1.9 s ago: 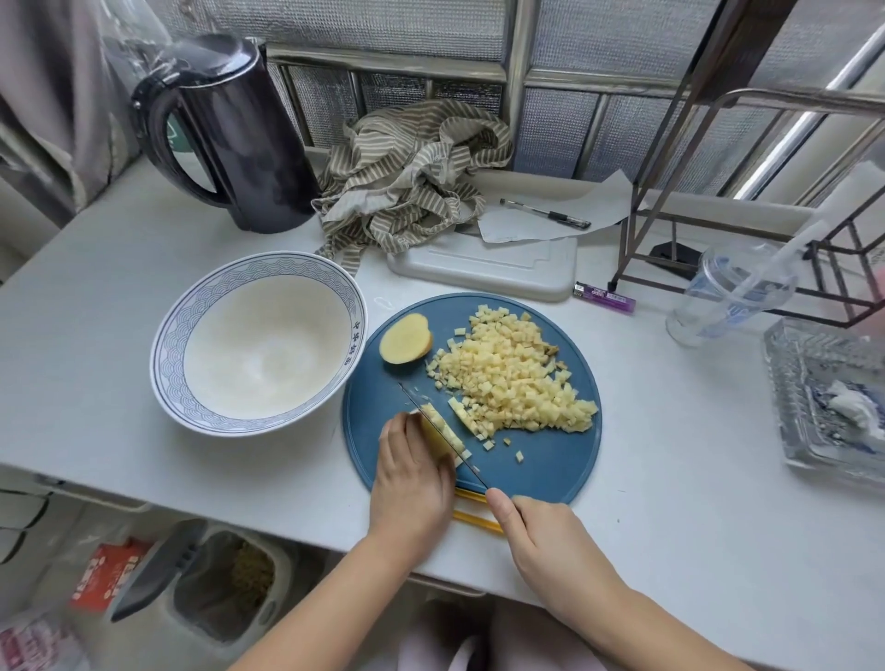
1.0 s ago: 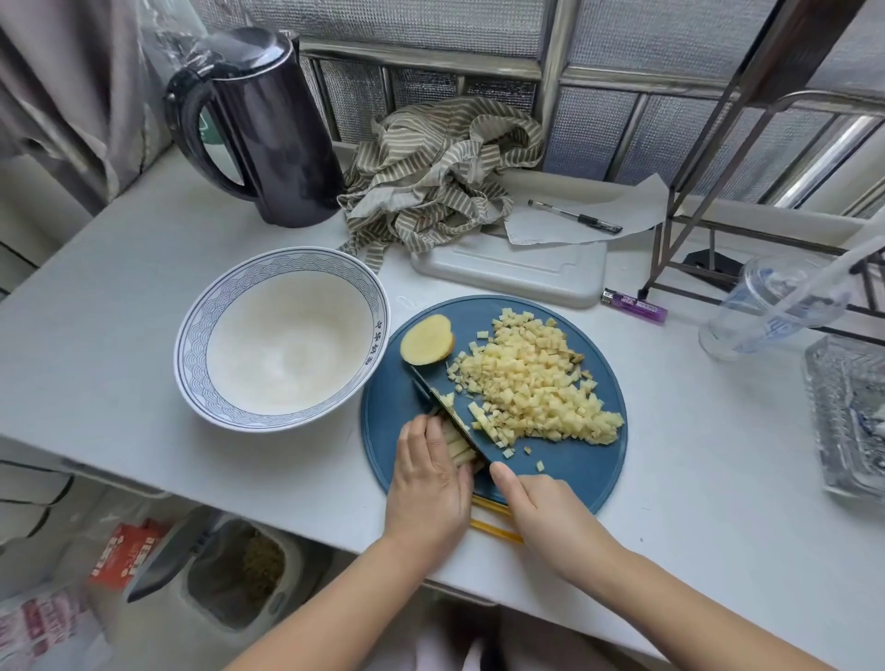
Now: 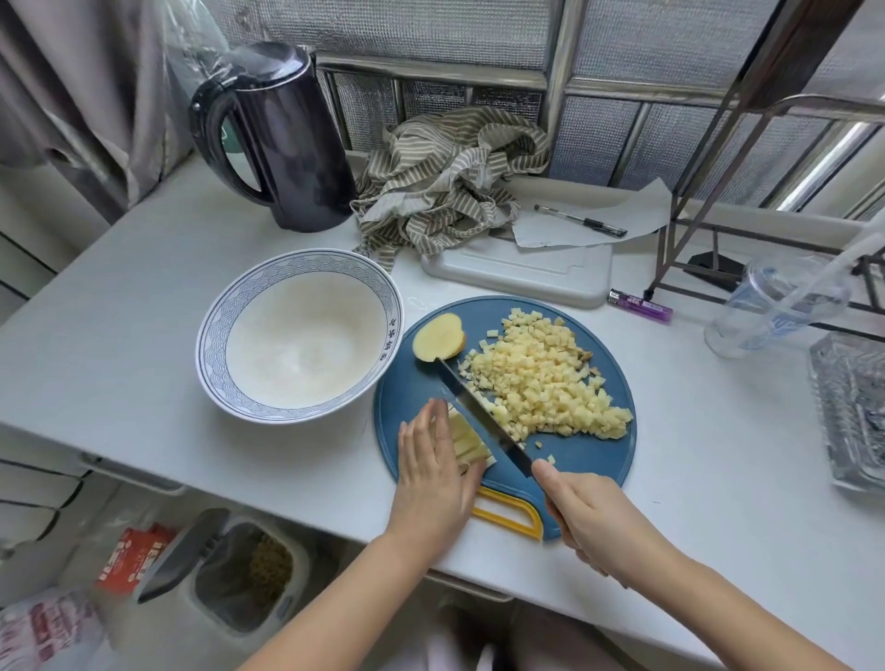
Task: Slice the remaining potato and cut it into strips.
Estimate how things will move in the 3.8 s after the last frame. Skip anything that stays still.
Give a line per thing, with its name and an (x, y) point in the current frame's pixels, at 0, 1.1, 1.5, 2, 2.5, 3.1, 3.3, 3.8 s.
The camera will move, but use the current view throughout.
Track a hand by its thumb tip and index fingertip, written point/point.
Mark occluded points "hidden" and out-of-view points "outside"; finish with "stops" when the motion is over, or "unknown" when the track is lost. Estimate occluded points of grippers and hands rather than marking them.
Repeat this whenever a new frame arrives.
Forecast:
black kitchen knife: (503, 439) (481, 451) (482, 461) (474, 441) (509, 443) (481, 457) (480, 463) (475, 453)
bunch of potato strips: (467, 440) (461, 440) (460, 438) (459, 439) (457, 442) (449, 443) stops
left hand: (481, 447)/(439, 402) (467, 455)/(433, 418) (460, 458)/(429, 421) (465, 454)/(433, 419) (471, 449)/(435, 415) (459, 447)/(424, 425) (456, 455)/(425, 429) (456, 456)/(423, 425)
right hand: (532, 461)/(563, 517) (509, 477)/(546, 531) (499, 477)/(534, 532) (495, 458)/(531, 511) (535, 456)/(569, 517) (507, 483)/(544, 539) (503, 487)/(548, 540) (498, 474)/(542, 528)

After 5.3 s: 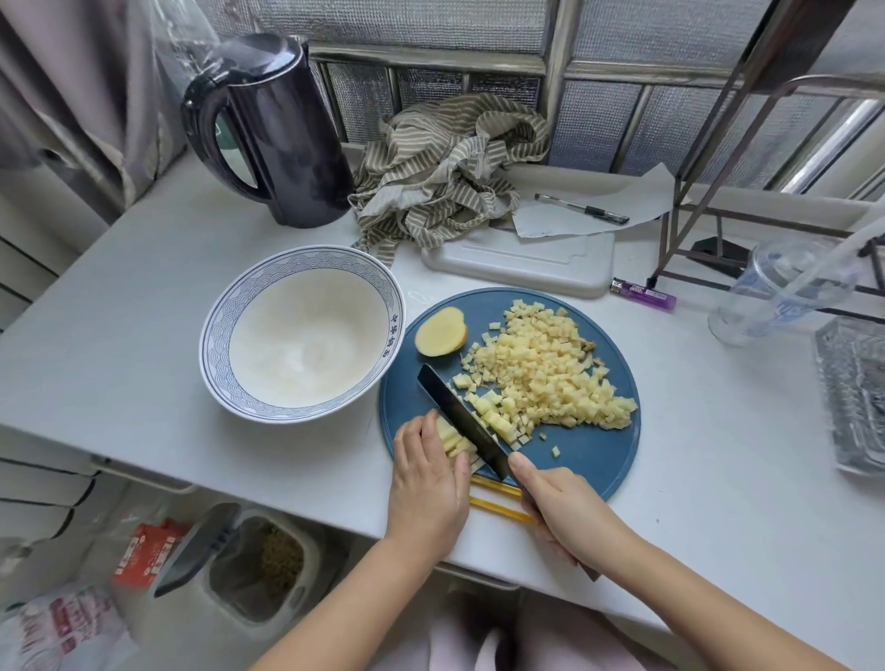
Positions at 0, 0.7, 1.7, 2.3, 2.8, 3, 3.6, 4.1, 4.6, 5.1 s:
black kitchen knife: (487, 445) (487, 444) (495, 426) (487, 430) (493, 417) (486, 421) (484, 429) (484, 425) (481, 420) (473, 420)
bunch of potato strips: (454, 441) (456, 450) (463, 426) (464, 425) (463, 422) (465, 423) stops
left hand: (461, 447)/(432, 418) (475, 460)/(430, 411) (460, 441)/(426, 404) (457, 434)/(442, 441) (456, 422)/(427, 404) (447, 414)/(427, 410) (442, 415)/(432, 423) stops
right hand: (510, 450)/(544, 516) (512, 451)/(547, 513) (515, 433)/(547, 488) (508, 444)/(550, 492) (517, 434)/(551, 489) (514, 444)/(552, 490) (505, 447)/(549, 495) (508, 437)/(549, 493) (504, 432)/(548, 485) (497, 433)/(542, 485)

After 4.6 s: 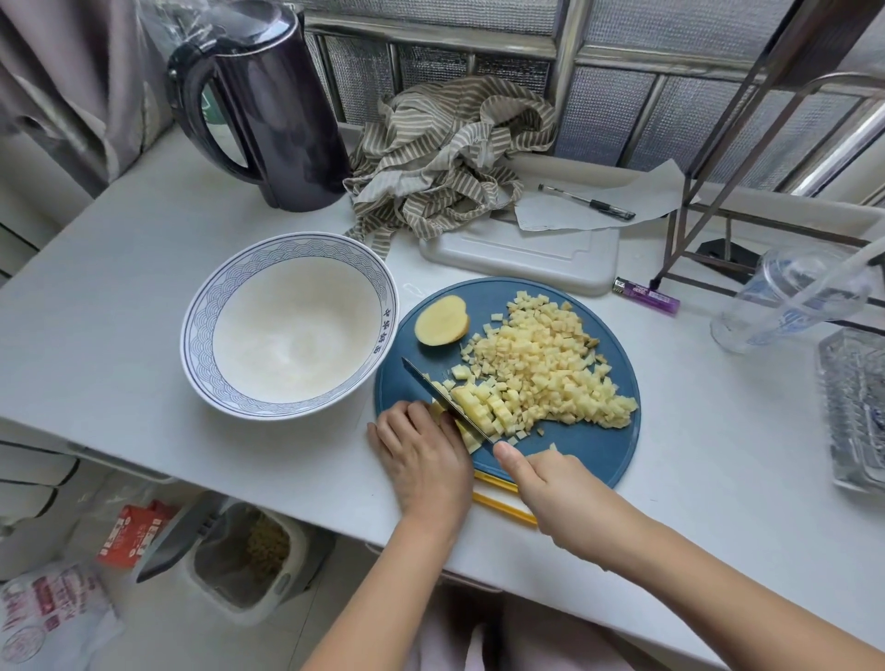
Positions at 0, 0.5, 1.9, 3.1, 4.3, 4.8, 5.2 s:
black kitchen knife: (473, 425) (465, 425) (485, 430) (469, 447) (463, 438) (457, 446) (466, 430)
left hand: (431, 417)/(425, 423) (433, 417)/(427, 422) (420, 414)/(421, 416) (419, 428)/(418, 427) (424, 422)/(421, 427) (420, 431)/(420, 434) (419, 406)/(423, 428)
right hand: (496, 438)/(539, 495) (489, 439)/(533, 495) (510, 434)/(539, 502) (490, 467)/(534, 519) (483, 455)/(523, 507) (475, 462)/(513, 515) (486, 444)/(522, 500)

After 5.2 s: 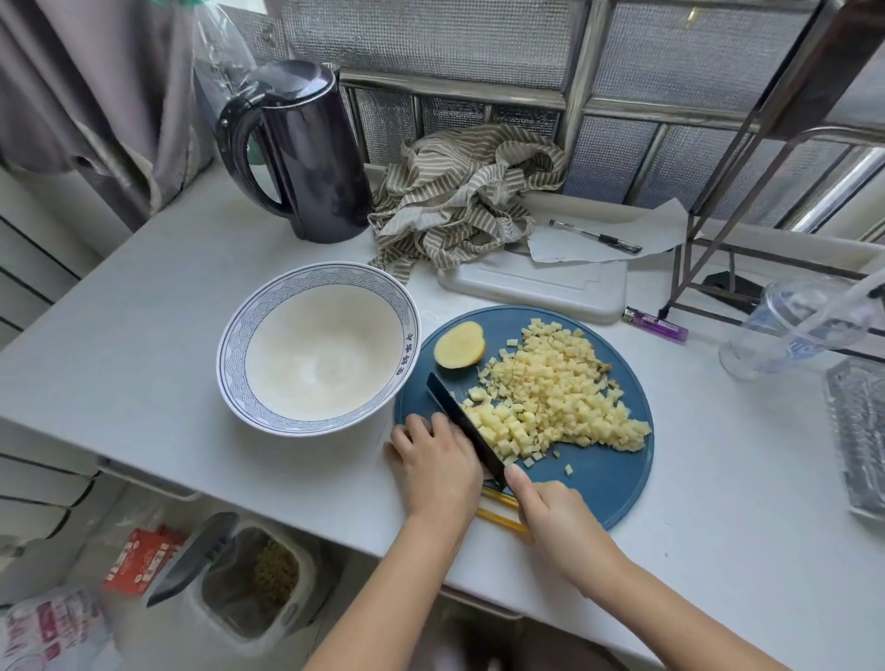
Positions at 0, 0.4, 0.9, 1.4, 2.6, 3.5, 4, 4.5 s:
left hand: (440, 427)/(441, 450) (449, 433)/(441, 457) (460, 469)/(443, 436) (465, 458)/(446, 443) (468, 457)/(446, 449) (481, 457)/(449, 443) (428, 426)/(439, 422) (447, 449)/(429, 463)
right hand: (505, 465)/(540, 521) (512, 455)/(550, 511) (498, 444)/(537, 492) (510, 449)/(542, 508) (507, 473)/(543, 526) (514, 456)/(548, 515) (519, 469)/(544, 533) (501, 479)/(532, 532)

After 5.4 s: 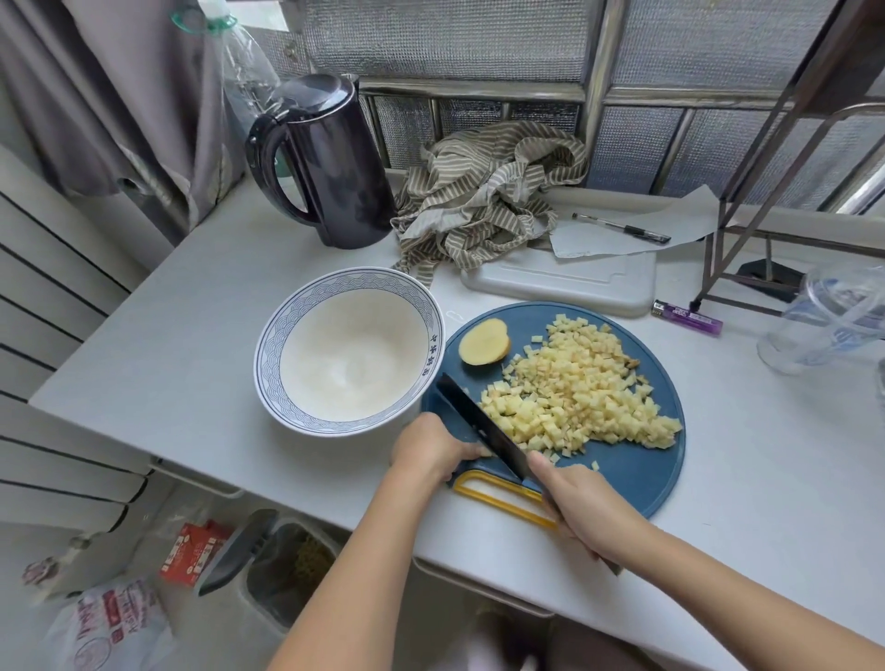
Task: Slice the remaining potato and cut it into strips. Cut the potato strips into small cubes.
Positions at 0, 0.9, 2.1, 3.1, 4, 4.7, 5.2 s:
black kitchen knife: (503, 445) (618, 394) (664, 399) (650, 397) (570, 474) (579, 433) (543, 432)
potato half: (484, 342) (484, 342) (484, 342) hidden (498, 339) (480, 324) (478, 402)
pile of diced potato: (578, 390) (578, 390) (578, 390) (578, 390) (578, 390) (591, 376) (589, 381)
left hand: (488, 445)/(455, 457) (508, 325)/(496, 348) (558, 359)/(547, 352) (518, 339)/(529, 327) (515, 364)/(489, 319) (509, 351)/(481, 299) (515, 421)/(472, 376)
right hand: (529, 450)/(566, 509) (646, 401)/(698, 443) (767, 435)/(737, 421) (695, 406)/(746, 448) (598, 458)/(649, 509) (612, 425)/(650, 476) (565, 424)/(596, 480)

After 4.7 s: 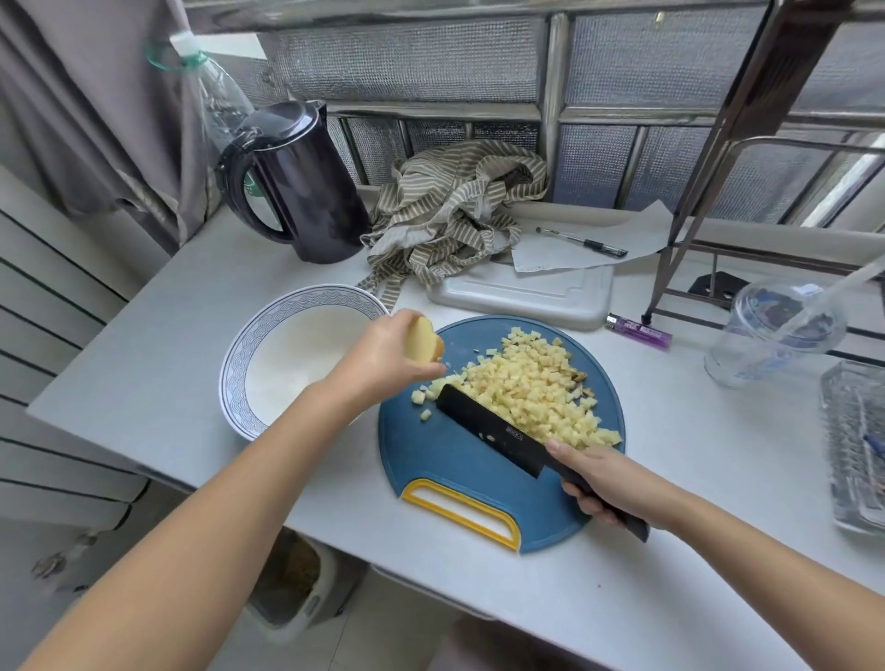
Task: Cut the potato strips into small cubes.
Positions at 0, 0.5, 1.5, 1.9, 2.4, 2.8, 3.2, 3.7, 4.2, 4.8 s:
black kitchen knife: (516, 445) (477, 446) (540, 470) (562, 452) (488, 447) (471, 453) (472, 446) (520, 434) (510, 451) (472, 450)
potato half: (423, 342) (416, 418) (429, 442) (435, 444) (442, 424) (439, 425) (436, 427) (434, 402) (418, 438) (441, 425)
left hand: (446, 368)/(424, 318) (446, 436)/(411, 392) (448, 472)/(420, 414) (453, 471)/(430, 423) (451, 413)/(429, 421) (446, 415)/(429, 420) (462, 398)/(442, 415) (432, 349)/(452, 383) (429, 418)/(420, 412) (447, 415)/(451, 423)
right hand: (545, 438)/(580, 488) (497, 438)/(523, 491) (569, 464)/(610, 519) (595, 455)/(638, 508) (509, 455)/(547, 499) (491, 458)/(517, 520) (494, 453)/(516, 514) (545, 449)/(569, 511) (538, 464)/(566, 523) (494, 458)/(522, 524)

